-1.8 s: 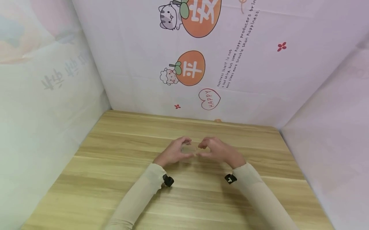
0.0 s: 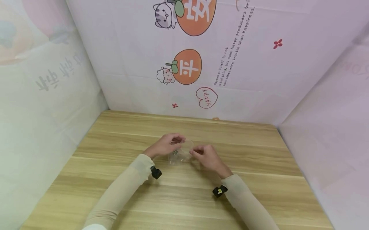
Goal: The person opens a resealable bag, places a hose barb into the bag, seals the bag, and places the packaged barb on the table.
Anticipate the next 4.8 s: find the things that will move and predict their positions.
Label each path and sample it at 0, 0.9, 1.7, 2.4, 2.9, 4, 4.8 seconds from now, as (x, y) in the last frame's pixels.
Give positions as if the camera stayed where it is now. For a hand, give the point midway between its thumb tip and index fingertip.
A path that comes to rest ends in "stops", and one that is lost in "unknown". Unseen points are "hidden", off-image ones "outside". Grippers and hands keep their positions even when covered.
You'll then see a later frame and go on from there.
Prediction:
clear resealable plastic bag: (181, 153) (186, 158) (192, 155) (194, 149) stops
small metal hose barb: (175, 152) (180, 160) (189, 164) (189, 156) stops
right hand: (193, 152) (199, 152) (205, 148) (208, 145) (206, 144) (193, 140) (195, 139)

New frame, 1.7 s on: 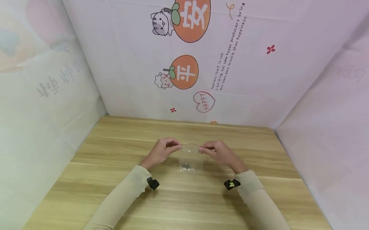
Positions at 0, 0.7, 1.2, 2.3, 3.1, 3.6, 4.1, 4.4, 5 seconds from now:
small metal hose barb: (186, 167) (187, 159) stops
left hand: (185, 147) (186, 142) stops
right hand: (203, 151) (205, 147) (203, 146) (190, 143) (193, 142) stops

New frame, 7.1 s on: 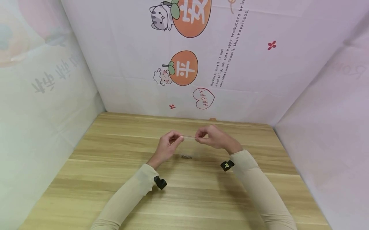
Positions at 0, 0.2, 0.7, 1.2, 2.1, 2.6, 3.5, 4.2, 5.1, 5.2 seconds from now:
right hand: (200, 141) (199, 141) (201, 141) (203, 141) (205, 142) (207, 142) (210, 142) (198, 141) (192, 140) (193, 140)

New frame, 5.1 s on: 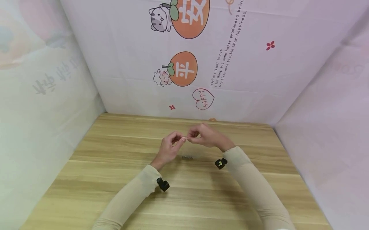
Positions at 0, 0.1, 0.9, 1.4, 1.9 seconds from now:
small metal hose barb: (187, 157) (187, 157) (187, 156) (188, 156) (189, 165)
right hand: (191, 140) (193, 140) (207, 141) (209, 142) (211, 148)

